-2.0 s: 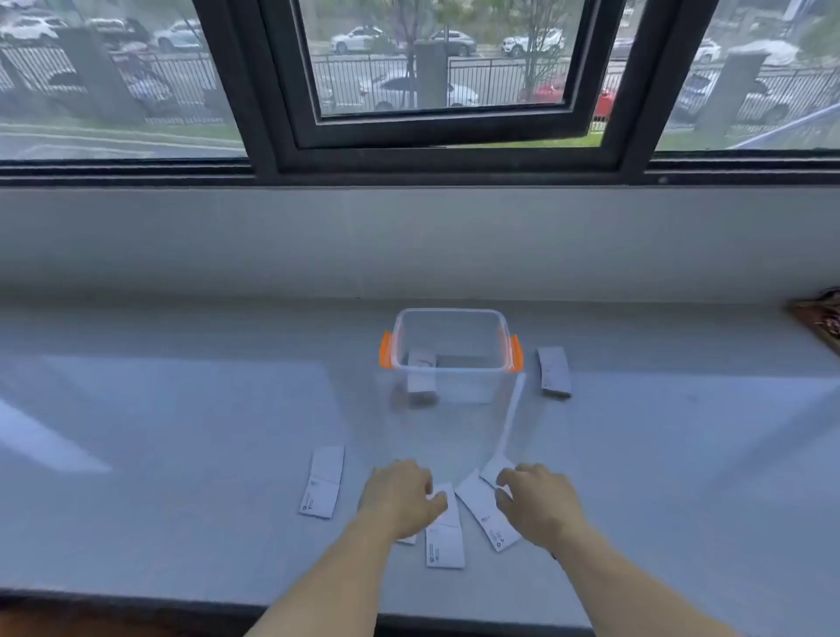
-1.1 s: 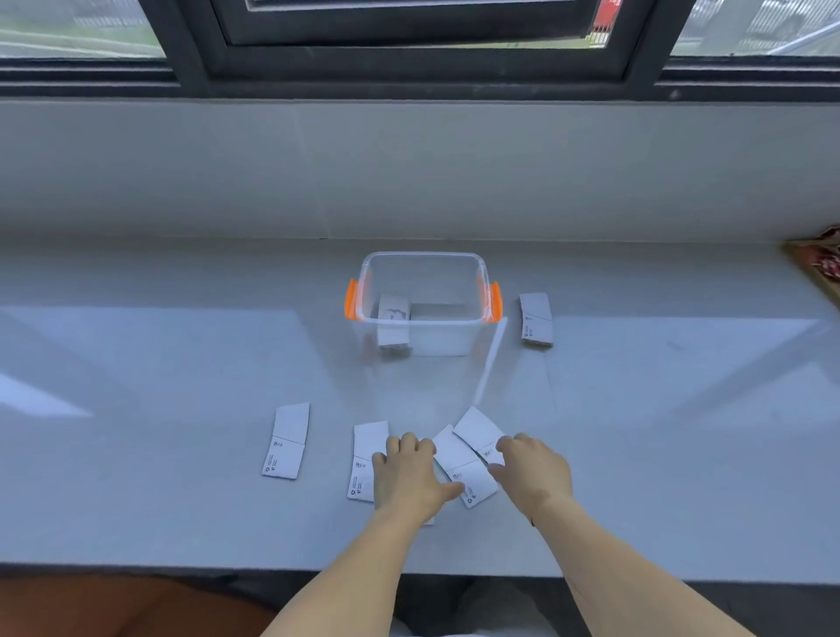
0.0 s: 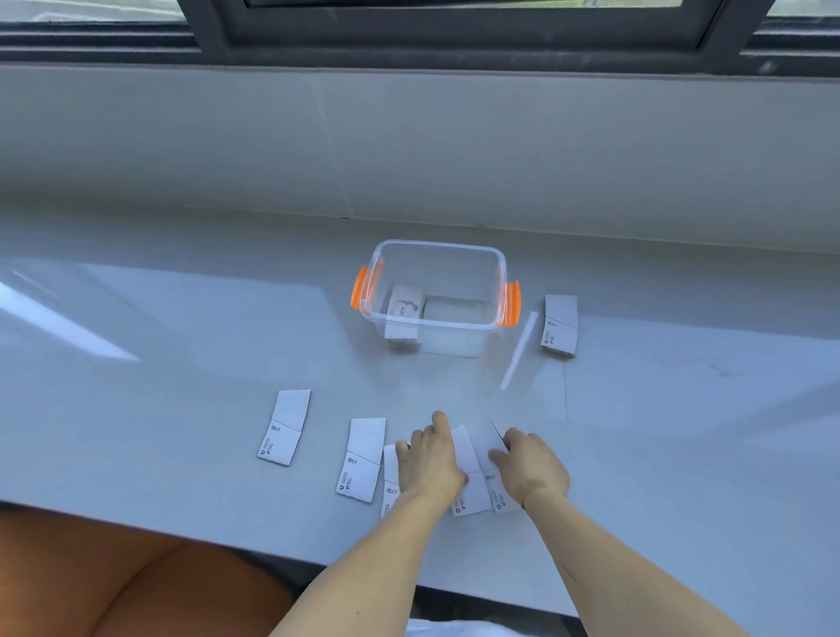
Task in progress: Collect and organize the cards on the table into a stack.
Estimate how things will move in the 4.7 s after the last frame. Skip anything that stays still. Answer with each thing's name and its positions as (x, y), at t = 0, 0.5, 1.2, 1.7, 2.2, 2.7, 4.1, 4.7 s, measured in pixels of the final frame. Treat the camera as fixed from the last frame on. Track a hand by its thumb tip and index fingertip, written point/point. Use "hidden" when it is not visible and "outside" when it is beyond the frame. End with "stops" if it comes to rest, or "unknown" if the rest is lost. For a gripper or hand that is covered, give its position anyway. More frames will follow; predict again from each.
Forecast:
white printed card stack: (496, 470) (477, 482) (379, 485) (376, 483) (375, 483) (377, 478) (319, 445) (305, 454)
white printed card: (285, 427) (285, 427) (285, 427) (285, 427) (285, 427) (285, 427) (284, 444) hidden
white printed card: (469, 473) (401, 476) (364, 466) (367, 464) (365, 464) (351, 463) (289, 441) hidden
left hand: (450, 474)/(440, 434) (382, 474)/(385, 444) (346, 477)/(371, 415) (352, 473)/(371, 418) (355, 474)/(365, 416) (332, 462)/(343, 425) (267, 427)/(287, 400) (320, 446)/(334, 415)
right hand: (503, 450)/(507, 453) (487, 453)/(478, 437) (405, 477)/(407, 433) (404, 476)/(407, 439) (402, 480)/(418, 446) (406, 470)/(412, 439) (358, 438)/(364, 413) (361, 448)/(366, 421)

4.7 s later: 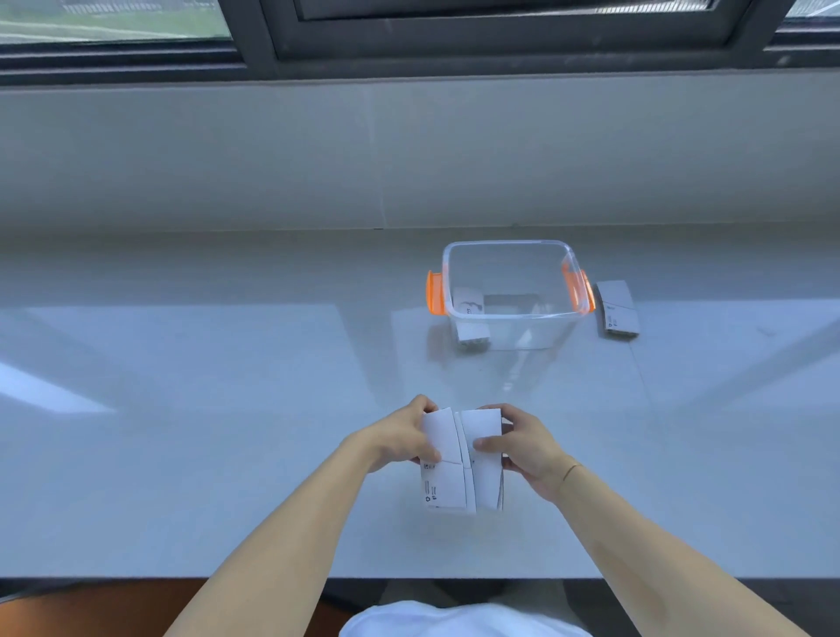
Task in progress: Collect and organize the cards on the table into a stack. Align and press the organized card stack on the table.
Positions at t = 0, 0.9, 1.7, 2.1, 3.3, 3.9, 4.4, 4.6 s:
white printed card stack: (463, 458) (601, 421) (570, 448) (564, 448) (570, 449) (582, 448) stops
left hand: (438, 455)/(441, 421) (595, 432)/(582, 404) (552, 446)/(543, 435) (549, 457)/(543, 430) (555, 473)/(522, 415) (580, 479)/(557, 406) (566, 492)/(574, 426) (570, 478)/(572, 422)
right hand: (481, 450)/(476, 423) (614, 446)/(606, 419) (622, 459)/(600, 442) (619, 477)/(603, 453) (636, 480)/(604, 457) (621, 470)/(603, 456) (614, 461)/(595, 449) (609, 454)/(592, 442)

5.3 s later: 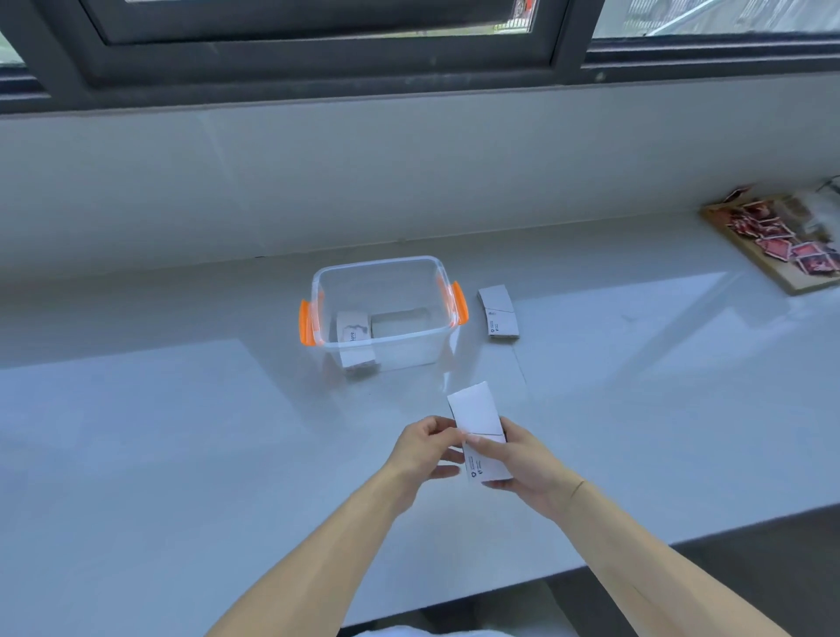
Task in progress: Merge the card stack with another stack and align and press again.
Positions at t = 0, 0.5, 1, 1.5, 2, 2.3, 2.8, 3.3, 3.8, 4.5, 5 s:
white printed card stack: (479, 431) (512, 395) (535, 344) (509, 308) (502, 305) (501, 309) (505, 311) (537, 334) (518, 414) (398, 479) (403, 485)
left hand: (464, 432)/(464, 434) (494, 394)/(498, 397) (519, 344)/(526, 345) (497, 309)/(496, 307) (489, 305)/(491, 307) (489, 307)/(485, 308) (494, 310)/(482, 307) (529, 351)/(497, 327) (507, 429)/(505, 407) (374, 501)/(377, 475) (373, 504)/(378, 478)
right hand: (463, 435)/(464, 425) (532, 396)/(523, 389) (551, 347)/(545, 341) (525, 312)/(521, 308) (516, 307)/(512, 304) (515, 309)/(517, 304) (510, 317)/(509, 314) (548, 351)/(542, 328) (543, 410)/(516, 397) (417, 486)/(402, 463) (417, 488)/(419, 467)

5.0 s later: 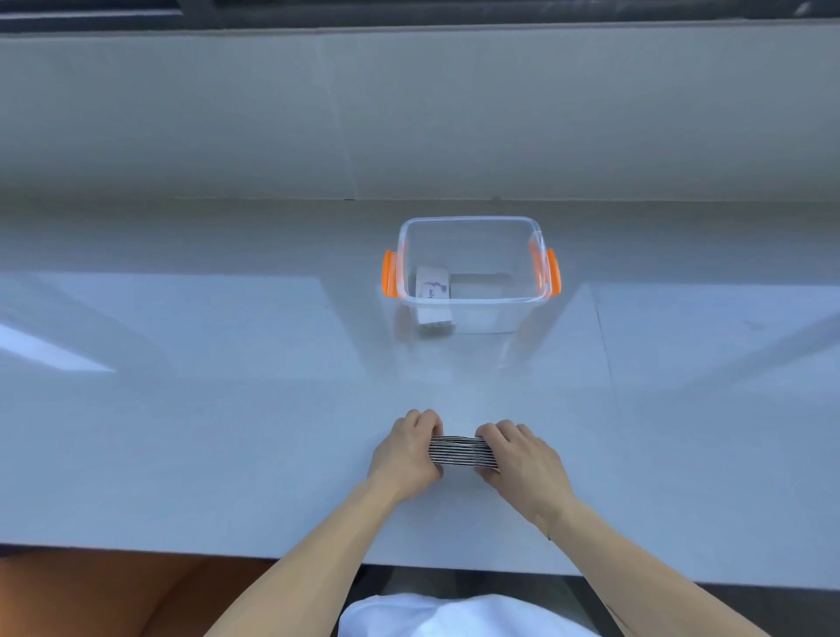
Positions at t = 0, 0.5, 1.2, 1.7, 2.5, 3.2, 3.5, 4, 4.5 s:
white printed card stack: (462, 452) (458, 451) (466, 446) (453, 444) (464, 447) (497, 449) (498, 451) (496, 449) (475, 446)
left hand: (430, 463)/(438, 439) (447, 460)/(448, 414) (447, 492)/(445, 423) (381, 435)/(360, 403) (448, 443)/(438, 408) (459, 460)/(466, 417) (460, 462)/(465, 416) (457, 457)/(462, 411) (441, 455)/(446, 429)
right hand: (476, 459)/(480, 438) (480, 473)/(479, 447) (456, 462)/(471, 437) (457, 464)/(472, 442) (465, 467)/(484, 446) (545, 481)/(587, 420) (506, 500)/(531, 434) (495, 492)/(515, 430) (488, 464)/(494, 439)

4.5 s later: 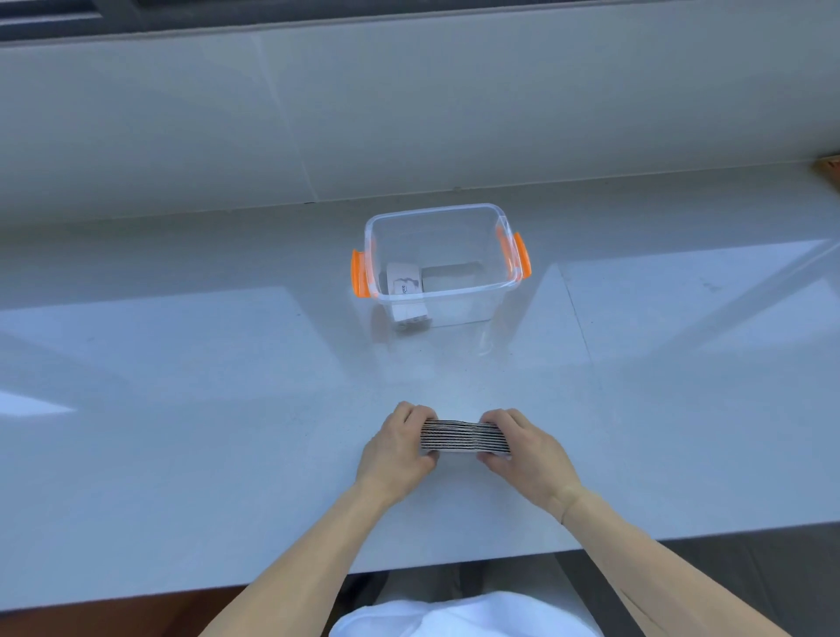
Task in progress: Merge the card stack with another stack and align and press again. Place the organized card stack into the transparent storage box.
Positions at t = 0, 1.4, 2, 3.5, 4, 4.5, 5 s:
white printed card stack: (465, 437) (468, 373) (476, 262) (472, 270) (470, 282) (469, 284) (471, 269)
left hand: (432, 451)/(434, 424) (441, 373)/(441, 354) (470, 273)/(463, 266) (468, 271)/(463, 276) (462, 285)/(461, 285) (452, 285)/(455, 285) (456, 267)/(451, 269)
right hand: (480, 453)/(483, 428) (475, 400)/(475, 367) (470, 287)/(478, 277) (513, 252)/(499, 241) (510, 252)/(498, 237) (508, 253)/(500, 233) (513, 246)/(507, 245)

